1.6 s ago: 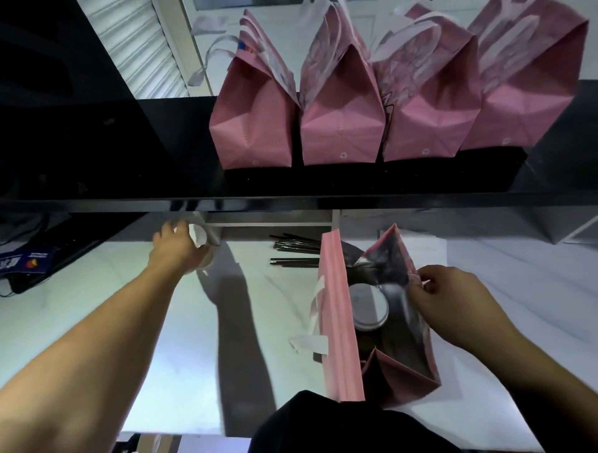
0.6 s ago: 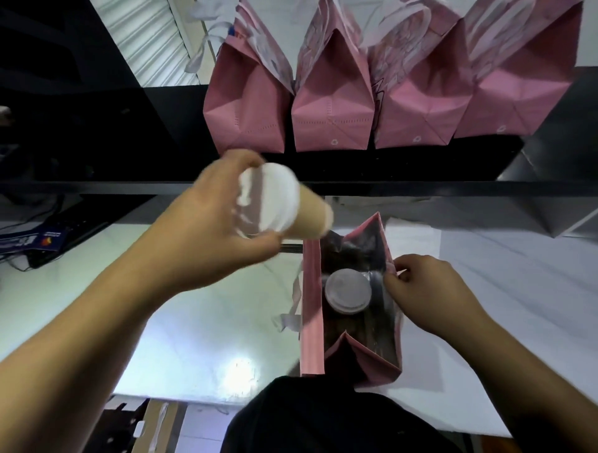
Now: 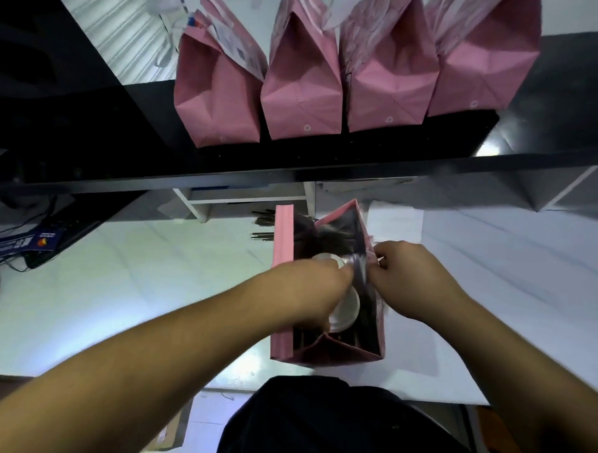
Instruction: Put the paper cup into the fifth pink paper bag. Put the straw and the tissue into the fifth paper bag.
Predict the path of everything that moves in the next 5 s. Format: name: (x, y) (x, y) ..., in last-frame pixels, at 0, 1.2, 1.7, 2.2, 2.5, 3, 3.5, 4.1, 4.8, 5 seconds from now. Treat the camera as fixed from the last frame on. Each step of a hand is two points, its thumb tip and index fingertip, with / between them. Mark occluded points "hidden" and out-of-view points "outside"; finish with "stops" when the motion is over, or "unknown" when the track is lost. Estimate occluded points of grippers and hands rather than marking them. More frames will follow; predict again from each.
pink paper bag with white handles: (329, 294) (335, 293) (337, 276) (339, 272) (338, 271) (335, 268) (334, 272) (328, 277) (331, 283) (332, 282)
black wrapped straw: hidden hidden (288, 234) (298, 237) (295, 241) (291, 231) (279, 223) (272, 204) (320, 252) (333, 264)
left hand: (322, 320)/(342, 278) (361, 260)/(356, 254) (265, 233)/(272, 234) (268, 237)/(279, 235) (271, 239)/(276, 239) (267, 235)/(274, 236) (270, 229)/(264, 238) (254, 213)/(257, 225) (343, 275)/(340, 276) (349, 252)/(349, 258)
right hand: (373, 259)/(381, 277) (382, 253)/(394, 279) (382, 246)/(391, 272) (371, 255)/(381, 272) (368, 255)/(378, 270) (370, 250)/(386, 267) (370, 247)/(386, 268) (367, 245)/(375, 266) (375, 247)/(383, 265) (380, 248)/(388, 267)

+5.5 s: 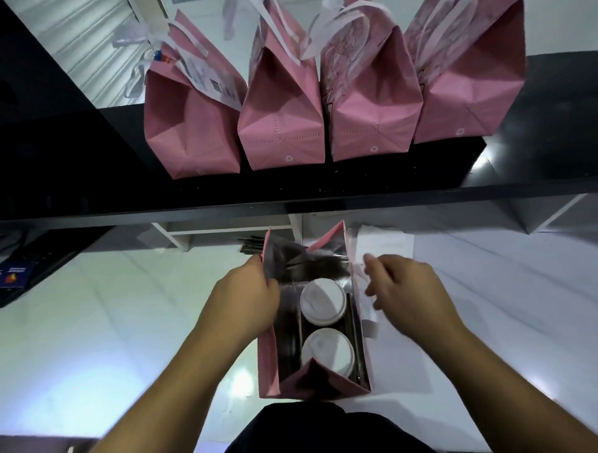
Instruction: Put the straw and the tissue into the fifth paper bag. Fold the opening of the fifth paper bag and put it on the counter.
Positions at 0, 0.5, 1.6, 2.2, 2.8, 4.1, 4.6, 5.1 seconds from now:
pink paper bag with white handles: (313, 322) (319, 310) (315, 306) (312, 325) (312, 329) (324, 324) (315, 330) (318, 329)
white tissue: (386, 245) (379, 247) (373, 240) (306, 319) (306, 328) stops
left hand: (264, 274)/(263, 279) (255, 266)/(264, 276) (252, 269)/(261, 276) (264, 263)/(273, 275) (278, 276)/(277, 250) (299, 250)/(304, 243) (242, 335)/(232, 301) (259, 334)/(269, 308)
right hand: (369, 256)/(372, 287) (392, 243)/(406, 244) (390, 238)/(392, 252) (310, 281)/(317, 294) (310, 280)/(314, 286) (391, 304)/(390, 314) (375, 294)/(385, 319) (372, 322)/(361, 301)

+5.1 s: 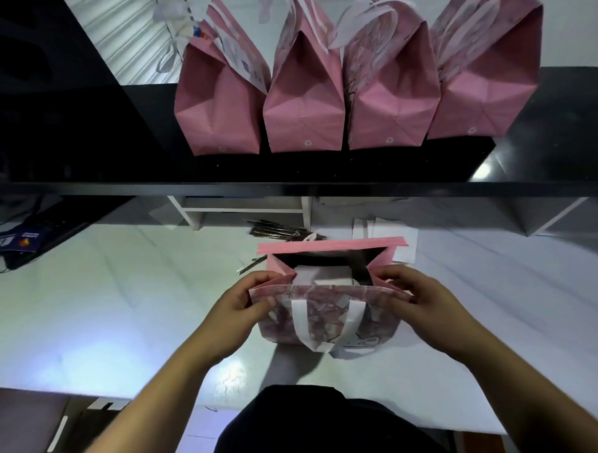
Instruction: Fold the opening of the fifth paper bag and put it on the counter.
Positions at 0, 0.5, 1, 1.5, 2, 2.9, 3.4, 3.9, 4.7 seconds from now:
pink paper bag with white handles: (329, 299) (327, 296) (326, 296) (326, 299) (325, 304) (326, 299) (324, 303) (321, 301) (376, 291)
left hand: (272, 300)/(283, 277) (275, 286)/(274, 256) (264, 275)/(288, 260) (295, 270)/(301, 256) (321, 264)/(327, 259) (266, 258)/(277, 250) (289, 283)/(303, 252) (304, 270)/(306, 228) (325, 224)/(319, 212)
right hand: (380, 295)/(371, 275) (381, 277)/(384, 238) (382, 275)/(376, 260) (360, 271)/(358, 256) (338, 268)/(343, 265) (387, 272)/(381, 266) (351, 291)/(347, 246) (344, 276)/(349, 235) (406, 214)/(405, 227)

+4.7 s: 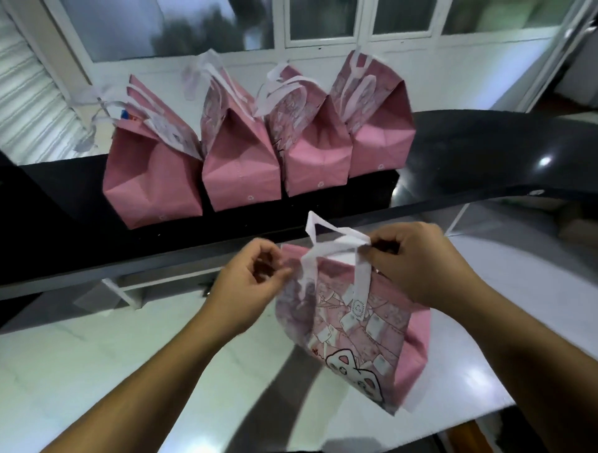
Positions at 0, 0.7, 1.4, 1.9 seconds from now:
pink paper bag with white handles: (353, 322) (547, 217) (535, 101) (458, 95)
left hand: (291, 271)/(282, 260) (535, 255)/(497, 191) (514, 123)/(518, 78) (450, 105)/(448, 92)
right hand: (359, 248)/(362, 260) (562, 94)/(559, 114) outside/(551, 16) (473, 42)/(469, 50)

